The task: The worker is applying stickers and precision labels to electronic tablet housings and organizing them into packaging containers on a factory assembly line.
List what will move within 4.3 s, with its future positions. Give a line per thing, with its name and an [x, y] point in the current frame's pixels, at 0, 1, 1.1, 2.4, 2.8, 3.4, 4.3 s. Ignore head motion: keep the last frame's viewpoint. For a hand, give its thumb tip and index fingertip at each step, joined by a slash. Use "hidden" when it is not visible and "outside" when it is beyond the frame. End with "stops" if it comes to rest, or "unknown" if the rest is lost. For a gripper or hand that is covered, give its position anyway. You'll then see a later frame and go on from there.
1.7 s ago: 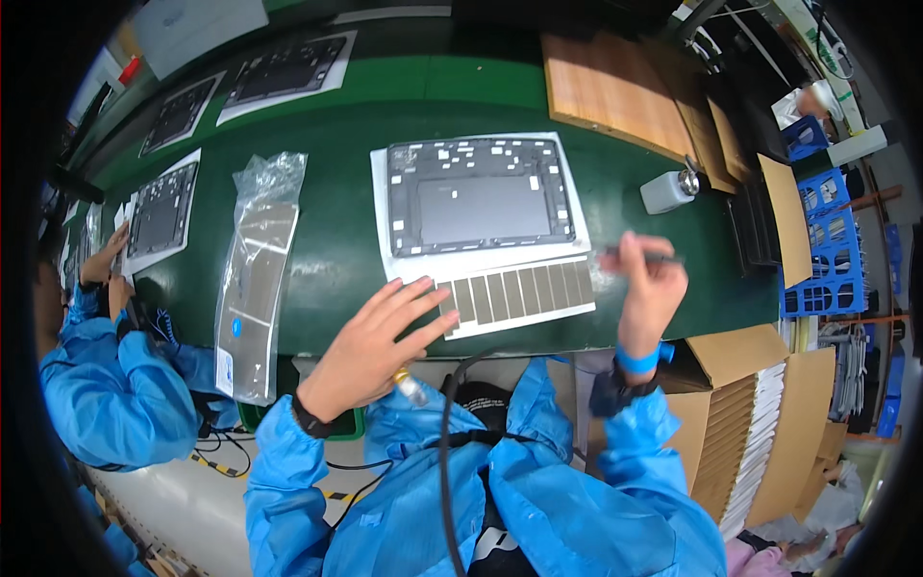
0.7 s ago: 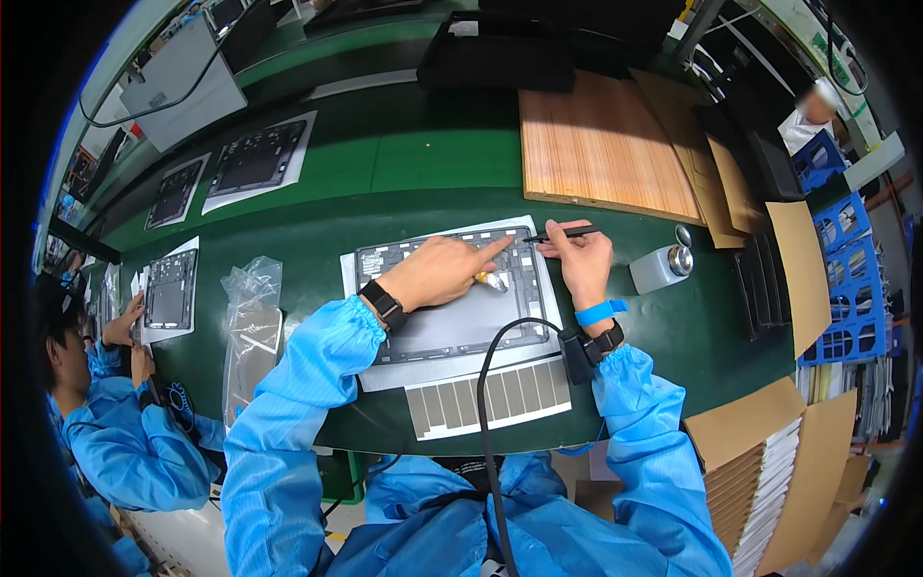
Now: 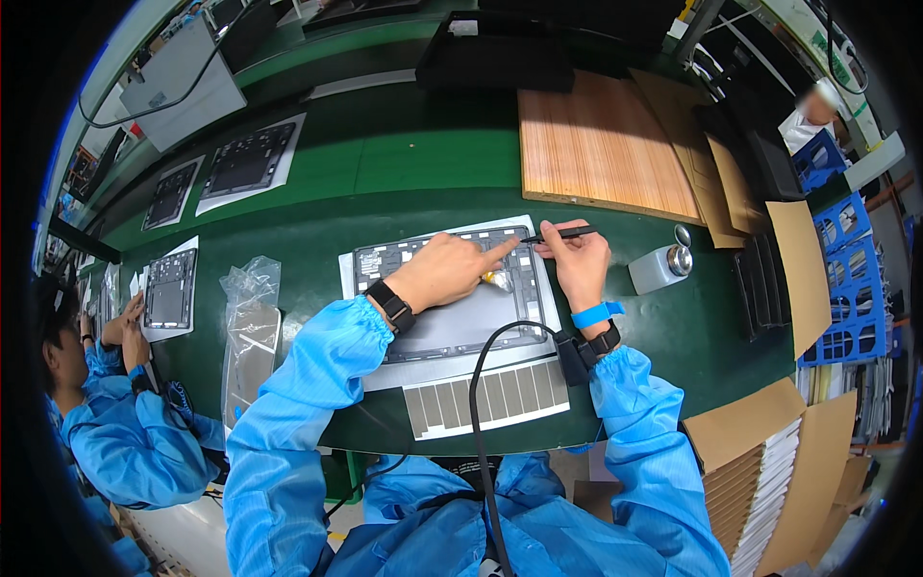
black tweezers: [561, 234] [523, 261] [530, 253] hidden outside outside hidden
small yellow tool with white tip: [495, 277] [359, 285] [338, 241] hidden hidden hidden [722, 508]
dark gray tablet housing: [450, 297] [438, 288] [421, 259] [332, 176] stops
white foam sleeve: [450, 307] [438, 298] [421, 267] hidden hidden hidden hidden
left hand: [490, 269]/[511, 237] [353, 290]/[335, 291] [334, 246]/[323, 246] [399, 403]/[420, 375] [460, 419]/[482, 392] [513, 463]/[542, 432] [731, 527]/[716, 520]
right hand: [546, 224]/[549, 231] [516, 261]/[533, 255] [522, 255]/[536, 252] outside outside outside unknown

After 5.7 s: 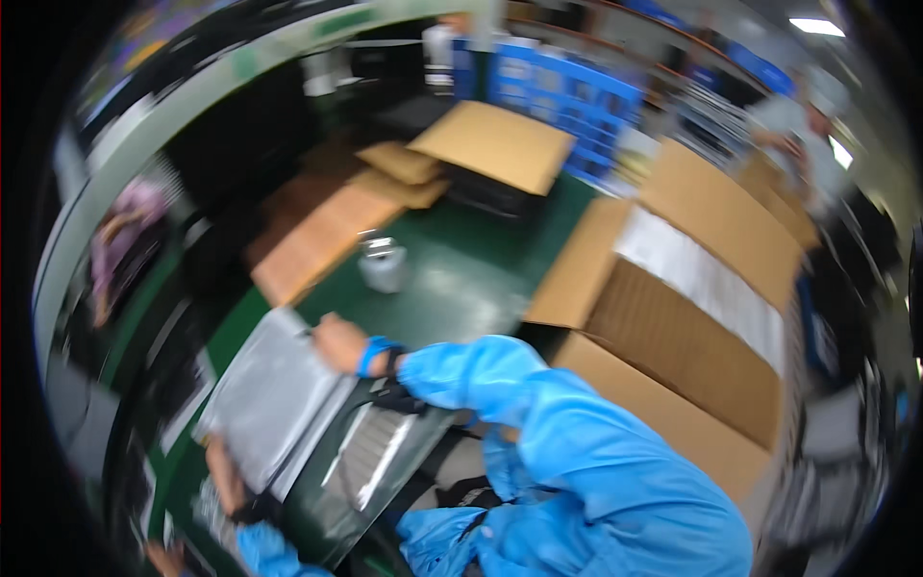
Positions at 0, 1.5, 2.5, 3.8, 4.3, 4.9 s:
black tweezers: hidden [633, 238] [662, 192] [668, 17] [448, 157] [302, 314]
small yellow tool with white tip: hidden hidden [647, 272] [451, 288] [197, 446] [230, 430]
bundle of white-sleeved housings: [274, 401] [251, 475] stops
bundle of white-sleeved housings: hidden [638, 249] [655, 224] [611, 142] [255, 368] [256, 390]
left hand: [200, 450]/[207, 449] [237, 460]/[247, 443] [625, 279]/[643, 245] [491, 285]/[506, 284] [206, 435]/[223, 417] [233, 445]/[207, 438]
right hand: [301, 346]/[308, 348] [629, 247]/[642, 254] [650, 199]/[657, 211] [657, 38]/[649, 40] [307, 269]/[309, 269] [290, 328]/[308, 317]

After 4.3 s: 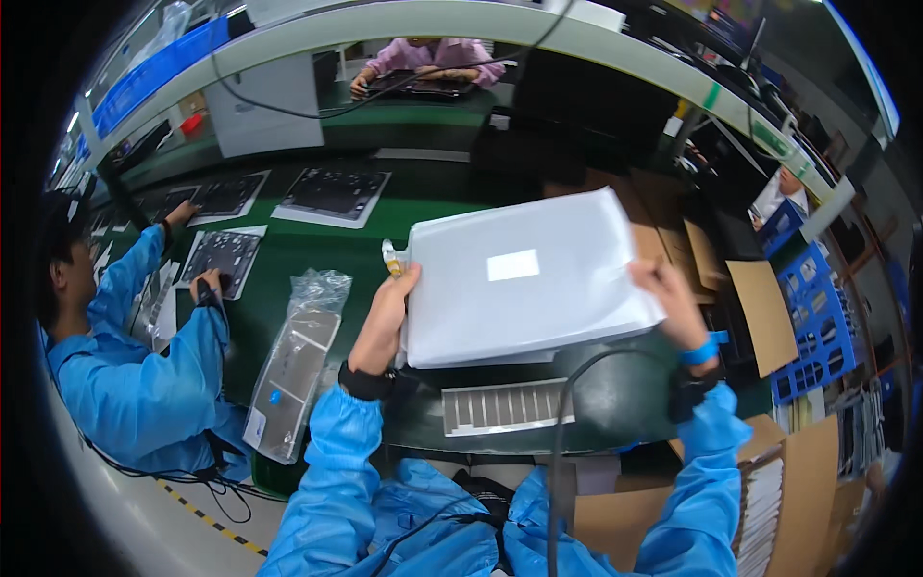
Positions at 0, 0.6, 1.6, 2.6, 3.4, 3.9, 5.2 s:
black tweezers: [761, 308] [565, 280] [598, 330] [610, 333] [756, 321] [590, 283] [499, 228]
small yellow tool with white tip: [392, 260] [417, 278] [350, 341] [361, 340] [377, 307] [386, 318] [470, 246]
bundle of white-sleeved housings: [522, 278] [477, 285] [480, 332] stops
dark gray tablet housing: hidden hidden [466, 302] [515, 287] [663, 244] [490, 278] [476, 280]
white foam sleeve: hidden hidden [464, 303] [512, 288] [476, 268] [480, 296] [483, 297]
left hand: [415, 264]/[438, 270] [406, 288]/[390, 260] [374, 324]/[385, 318] [377, 321]/[397, 319] [382, 309]/[383, 323] [399, 317]/[401, 327] [446, 328]/[459, 292]
right hand: [634, 273]/[626, 271] [548, 278]/[563, 286] [559, 327]/[554, 320] [576, 330]/[575, 317] [730, 301]/[720, 295] [565, 279]/[556, 285] [479, 243]/[486, 252]

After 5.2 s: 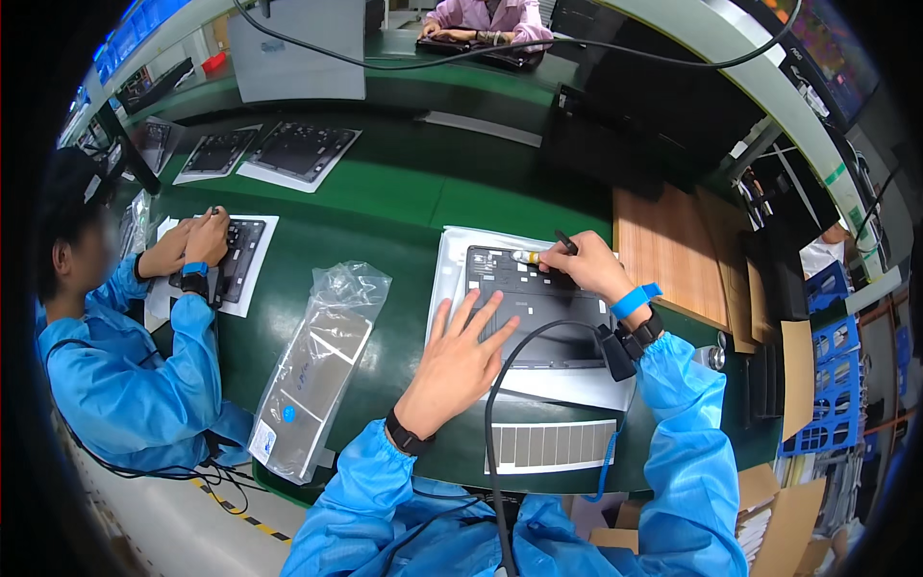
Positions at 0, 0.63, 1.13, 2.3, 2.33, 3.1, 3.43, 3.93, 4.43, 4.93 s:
black tweezers: [567, 242] [616, 304] [583, 475] [560, 442] [559, 442] [549, 446] [588, 455] [671, 274] [650, 266] [638, 271]
small yellow tool with white tip: [529, 257] [556, 286] [404, 466] [487, 457] [487, 457] [486, 463] [485, 462] [534, 360] [568, 312] [568, 312]
sheet of gray stickers: [551, 446] [551, 446] [547, 446] [563, 422] [563, 422] [563, 427] [564, 429] [547, 436] stops
left hand: [493, 357]/[516, 319] [503, 376]/[494, 326] [444, 455]/[446, 438] [498, 450]/[512, 430] [499, 450]/[512, 430] [499, 457]/[510, 437] [492, 458]/[509, 438] [520, 349]/[545, 325] [541, 299]/[573, 295] [578, 292]/[588, 271]
right hand: [541, 256]/[545, 266] [574, 307]/[568, 303] [581, 469]/[579, 449] [539, 440]/[538, 435] [538, 440]/[538, 435] [531, 445]/[532, 442] [576, 452]/[575, 447] [666, 268]/[658, 268] [641, 260]/[636, 262] [627, 267]/[623, 270]

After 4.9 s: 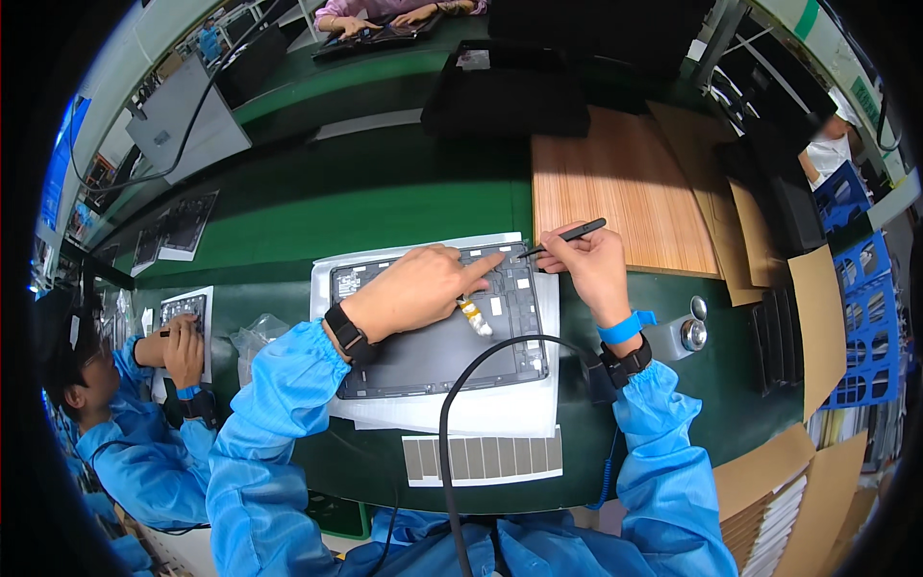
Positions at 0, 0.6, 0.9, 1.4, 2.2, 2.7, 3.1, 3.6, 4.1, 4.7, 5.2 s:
black tweezers: [565, 237] [564, 240] [563, 241] [596, 257] [581, 290] [551, 197] [634, 327] [535, 293] [539, 300] [578, 345] [607, 381]
small yellow tool with white tip: [473, 314] [482, 317] [484, 318] [480, 314] [350, 353] [286, 198] [311, 167] [319, 281] [324, 314] [265, 387] [300, 381]
dark gray tablet housing: [440, 322] [440, 322] [440, 322] [440, 322] [442, 314] [403, 222] [383, 188] [341, 207] stops
white foam sleeve: [441, 338] [441, 338] [441, 338] [441, 338] [441, 336] [414, 251] [386, 196] [339, 214] stops
dark gray tablet housing: hidden hidden hidden hidden hidden hidden [415, 330] [415, 320] [413, 324] [385, 378] [424, 390]
white foam sleeve: hidden hidden hidden hidden hidden hidden [415, 330] [416, 318] [416, 318] [393, 364] [438, 367]
left hand: [479, 289]/[492, 256] [481, 292]/[506, 258] [477, 288]/[508, 256] [459, 284]/[506, 255] [337, 339]/[331, 299] [312, 214]/[325, 209] [319, 180]/[329, 175] [313, 290]/[310, 273] [311, 329]/[308, 326] [263, 381]/[277, 373] [303, 389]/[297, 353]
right hand: [546, 236]/[545, 239] [543, 237]/[544, 244] [543, 237]/[545, 246] [594, 251]/[587, 264] [548, 300]/[547, 285] [519, 209]/[509, 212] [612, 319]/[592, 317] [518, 305]/[533, 306] [525, 301]/[536, 289] [533, 378]/[528, 369] [559, 411]/[569, 356]

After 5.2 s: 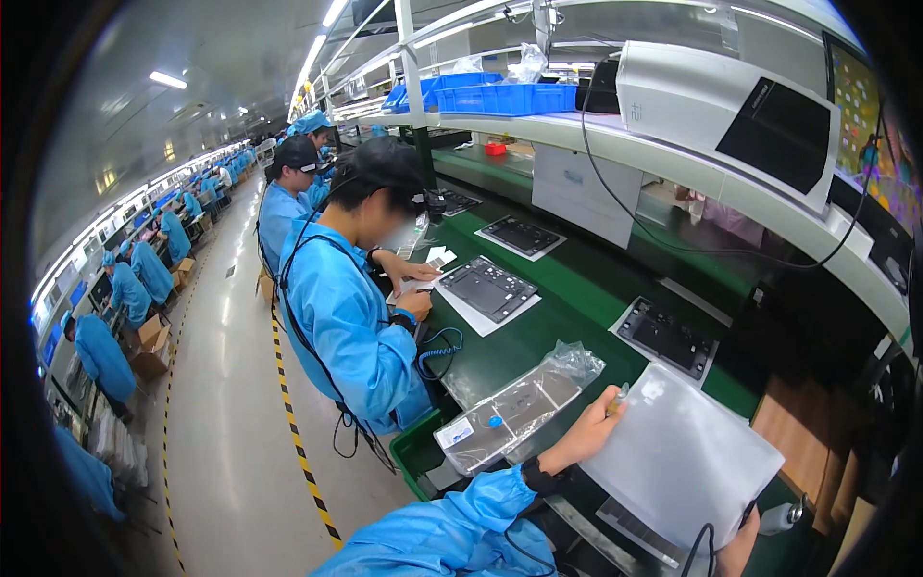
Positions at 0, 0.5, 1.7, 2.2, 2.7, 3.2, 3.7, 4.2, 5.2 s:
black tweezers: [747, 515] hidden [721, 450] [721, 410] [722, 417] [745, 470] [761, 521] [762, 520] [664, 576]
small yellow tool with white tip: [617, 400] [579, 386] [716, 432] [701, 408] [704, 414] [774, 488] [755, 516] [755, 515] [570, 525]
dark gray tablet housing: [681, 454] [776, 511] [696, 432] [688, 440] [686, 441] [695, 444] stops
white foam sleeve: [681, 454] [653, 417] [684, 442] stops
left hand: [627, 403]/[623, 386] [576, 393]/[585, 385] [676, 489]/[692, 426] [654, 479]/[674, 460] [653, 478]/[673, 460] [569, 559]/[564, 557] [578, 559]/[575, 557] [574, 546]/[572, 544] [598, 522]/[616, 512]
right hand: [717, 517]/[734, 496] [804, 564]/[806, 559] [700, 446]/[696, 449] [711, 411]/[712, 423] [714, 419]/[716, 429] [773, 500]/[764, 507] [754, 526]/[744, 531] [756, 523]/[744, 523] [691, 563]/[667, 555]

